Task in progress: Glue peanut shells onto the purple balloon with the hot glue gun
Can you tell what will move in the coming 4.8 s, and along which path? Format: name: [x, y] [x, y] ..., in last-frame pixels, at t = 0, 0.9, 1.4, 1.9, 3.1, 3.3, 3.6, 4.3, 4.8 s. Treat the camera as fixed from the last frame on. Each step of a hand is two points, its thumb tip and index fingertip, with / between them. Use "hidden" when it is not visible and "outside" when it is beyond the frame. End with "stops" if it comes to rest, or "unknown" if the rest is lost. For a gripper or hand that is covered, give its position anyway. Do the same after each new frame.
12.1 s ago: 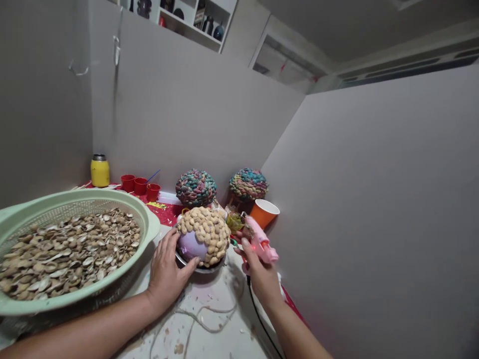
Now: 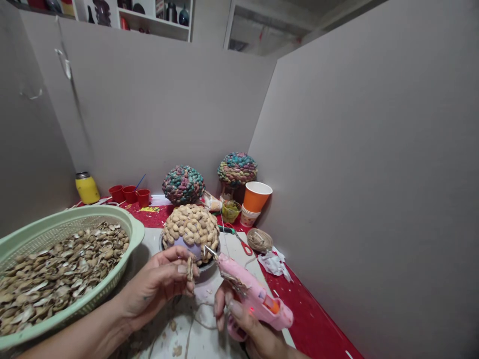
pink hot glue gun: [251, 292] [243, 291] [239, 292] [235, 300] [238, 294] [238, 289] [250, 290] [245, 295] [236, 297]
peanut shell: [190, 268] [189, 268] [185, 261] [186, 262] [189, 269] [189, 270] [199, 289] [207, 299] [206, 300]
left hand: [192, 271]/[191, 262] [191, 267]/[189, 262] [189, 261]/[188, 253] [192, 264]/[185, 257] [190, 273]/[189, 264] [189, 273]/[188, 262] [198, 292]/[197, 280] [210, 304]/[202, 293] [206, 303]/[206, 292]
right hand: [232, 305]/[218, 316] [228, 306]/[213, 321] [222, 307]/[212, 321] [218, 310]/[213, 319] [224, 314]/[213, 334] [222, 302]/[215, 321] [227, 296]/[219, 310] [221, 297]/[229, 313] [215, 305]/[214, 307]

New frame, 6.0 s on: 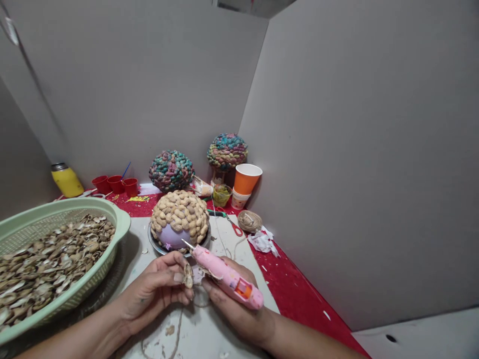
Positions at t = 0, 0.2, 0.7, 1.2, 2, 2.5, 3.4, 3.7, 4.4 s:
pink hot glue gun: [225, 276] [225, 274] [221, 273] [221, 275] [229, 272] [220, 273] [238, 241] [234, 249] [223, 269]
peanut shell: [188, 276] [193, 286] [197, 295] [197, 299] [187, 280] [194, 293] [185, 277] [186, 275] [166, 246]
left hand: [187, 280]/[190, 267] [192, 287]/[197, 275] [194, 290]/[196, 286] [195, 298]/[196, 290] [185, 285]/[187, 275] [193, 298]/[193, 286] [185, 276]/[180, 271] [187, 278]/[178, 272] [164, 244]/[160, 240]
right hand: [205, 281]/[209, 281] [202, 279]/[202, 279] [197, 282]/[201, 285] [198, 285]/[197, 282] [204, 281]/[209, 289] [196, 281]/[201, 284] [214, 246]/[217, 257] unknown

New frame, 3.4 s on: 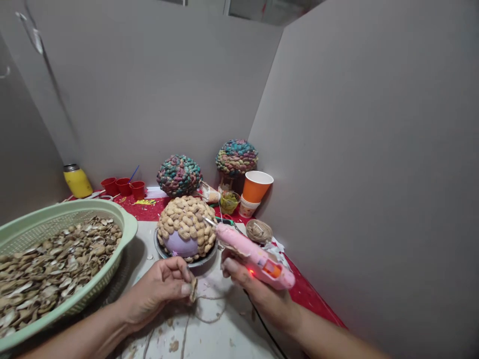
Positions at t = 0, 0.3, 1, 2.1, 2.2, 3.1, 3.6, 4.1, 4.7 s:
pink hot glue gun: [252, 256] [248, 265] [236, 286] [227, 288] [227, 289] [227, 283] stops
peanut shell: [193, 290] [194, 288] [174, 255] [179, 259] [179, 259] [180, 259] [178, 258] [177, 255] [176, 253]
left hand: [193, 290]/[188, 282] [195, 291]/[185, 283] [173, 253]/[169, 249] [178, 259]/[173, 254] [178, 259]/[173, 253] [178, 259]/[175, 252] [177, 257]/[173, 249] [175, 255]/[172, 247] [175, 252]/[171, 245]

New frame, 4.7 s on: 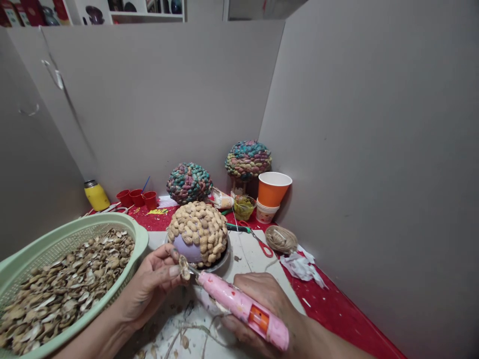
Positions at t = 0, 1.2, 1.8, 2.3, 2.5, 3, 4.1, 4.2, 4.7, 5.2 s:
pink hot glue gun: [240, 307] [239, 312] [239, 315] [239, 315] [239, 316] [242, 309] [240, 317] [240, 317] [237, 317] [214, 330]
peanut shell: [184, 268] [181, 262] [182, 263] [184, 265] [185, 267] [190, 275] [184, 266] [184, 265] [180, 261] [169, 248]
left hand: [183, 268]/[180, 260] [180, 263]/[178, 254] [181, 263]/[178, 256] [183, 266]/[181, 257] [184, 269]/[181, 261] [188, 275]/[184, 265] [184, 266]/[181, 257] [183, 264]/[180, 256] [178, 258]/[174, 252] [167, 249]/[159, 251]
right hand: [226, 319]/[242, 320] [227, 326]/[238, 323] [224, 330]/[241, 327] [225, 327]/[243, 328] [223, 325]/[243, 326] [225, 318]/[243, 321] [223, 325]/[241, 324] [223, 327]/[243, 325] [218, 326]/[241, 325] [227, 353]/[230, 333]

